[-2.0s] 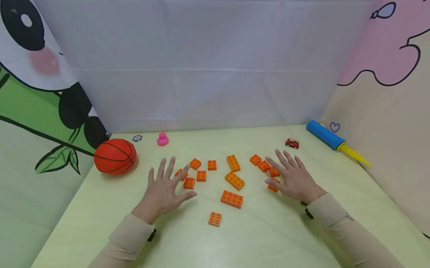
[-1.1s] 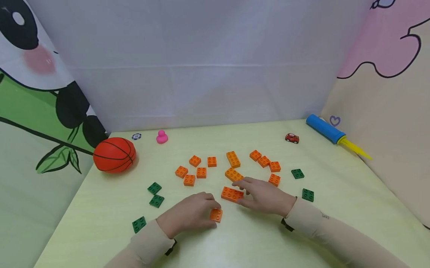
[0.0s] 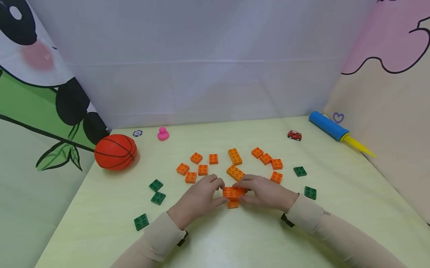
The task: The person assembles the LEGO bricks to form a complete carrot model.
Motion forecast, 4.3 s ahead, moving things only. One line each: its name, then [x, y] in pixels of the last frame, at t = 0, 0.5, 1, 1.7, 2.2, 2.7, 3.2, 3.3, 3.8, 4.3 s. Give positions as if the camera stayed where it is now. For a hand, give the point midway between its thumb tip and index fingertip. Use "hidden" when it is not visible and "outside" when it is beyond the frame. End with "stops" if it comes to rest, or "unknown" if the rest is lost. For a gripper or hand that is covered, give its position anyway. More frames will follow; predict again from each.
long light orange brick: [236, 173] [236, 173] [236, 173] [236, 173] [236, 173] [248, 179] [248, 189] stops
left hand: [221, 196] [222, 201] [222, 199] [224, 198] [225, 197] [226, 196] [226, 196] [226, 196] [226, 196] [226, 159]
right hand: [230, 193] [230, 199] [231, 198] [233, 194] [230, 175] [242, 179] [243, 189] stops

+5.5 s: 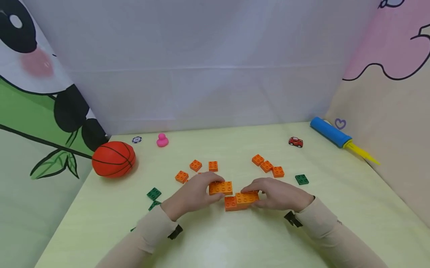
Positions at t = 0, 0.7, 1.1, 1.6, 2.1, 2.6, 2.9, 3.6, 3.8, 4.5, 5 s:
long light orange brick: [220, 188] [224, 198] stops
small orange square brick: hidden hidden hidden hidden [277, 186] [277, 185] [265, 181] [254, 194] stops
left hand: [219, 188] [222, 198] [222, 200] stops
right hand: [240, 198] [239, 198] [239, 198] [239, 198] [266, 187] [268, 186] [256, 181] [246, 194] stops

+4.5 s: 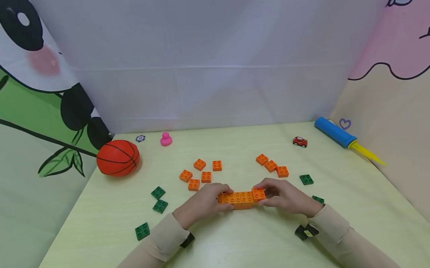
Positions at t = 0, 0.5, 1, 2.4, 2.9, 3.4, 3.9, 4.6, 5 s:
small orange square brick: [282, 171] [282, 171] [282, 171] [247, 194] stops
small orange square brick: [194, 185] [194, 185] [194, 185] [194, 185] [194, 185] [194, 185] [196, 184] [198, 184] [227, 187]
left hand: [228, 200] [228, 201] [228, 200] [228, 200] [228, 200] [228, 200] [219, 190] [196, 185] [226, 187]
right hand: [250, 195] [250, 196] [276, 165] [238, 193] [239, 195] stops

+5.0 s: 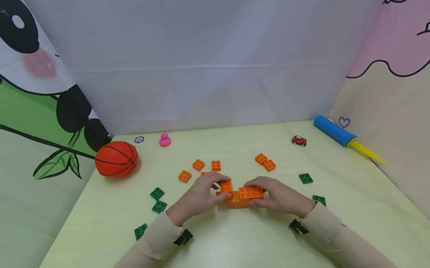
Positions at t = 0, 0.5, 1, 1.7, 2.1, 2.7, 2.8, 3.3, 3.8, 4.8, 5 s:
small orange square brick: [226, 187] [232, 193] stops
small orange square brick: [185, 176] [185, 176] [185, 176] [187, 179] [186, 180] [216, 190] [220, 193] [221, 195] stops
left hand: [225, 187] [230, 192] [231, 194] [188, 178] [181, 179] [215, 189] [218, 193] [221, 196] stops
right hand: [240, 194] [240, 194] [239, 194] [240, 194] [240, 194] [240, 194] [240, 194] [240, 194] [240, 195] [261, 162] [261, 164]

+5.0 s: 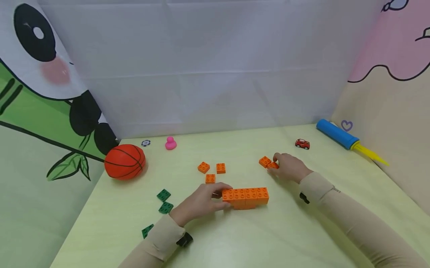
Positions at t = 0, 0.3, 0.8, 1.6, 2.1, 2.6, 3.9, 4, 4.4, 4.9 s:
small orange square brick: [273, 166] [273, 165] [258, 188] stops
small orange square brick: [265, 162] [265, 162] [265, 162] [265, 162] [265, 162] [266, 160] [247, 191] stops
left hand: [227, 197] [227, 197] [227, 197] [227, 197] [227, 197] [227, 197] [229, 197] [228, 197] [227, 197] [209, 178]
right hand: [265, 166] [262, 166] [248, 187] [248, 191] [249, 173] [257, 160] [236, 192] [236, 192] [241, 190] [246, 195]

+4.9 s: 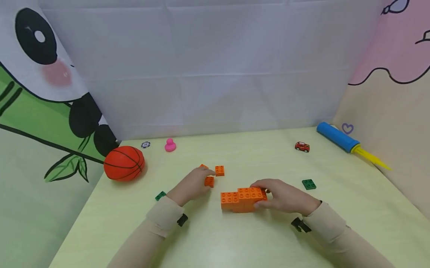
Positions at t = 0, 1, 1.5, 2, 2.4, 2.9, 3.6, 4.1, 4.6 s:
small orange square brick: [210, 182] [230, 193] stops
small orange square brick: [220, 170] [220, 170] [220, 170] [220, 170] [220, 170] [231, 170] [249, 187] stops
left hand: [207, 180] [227, 192] [228, 193] [227, 191] [226, 201] [226, 202] [226, 201] [226, 201] [220, 198]
right hand: [244, 198] [242, 195] [242, 194] [242, 189] [219, 167] [224, 172] [241, 187] stops

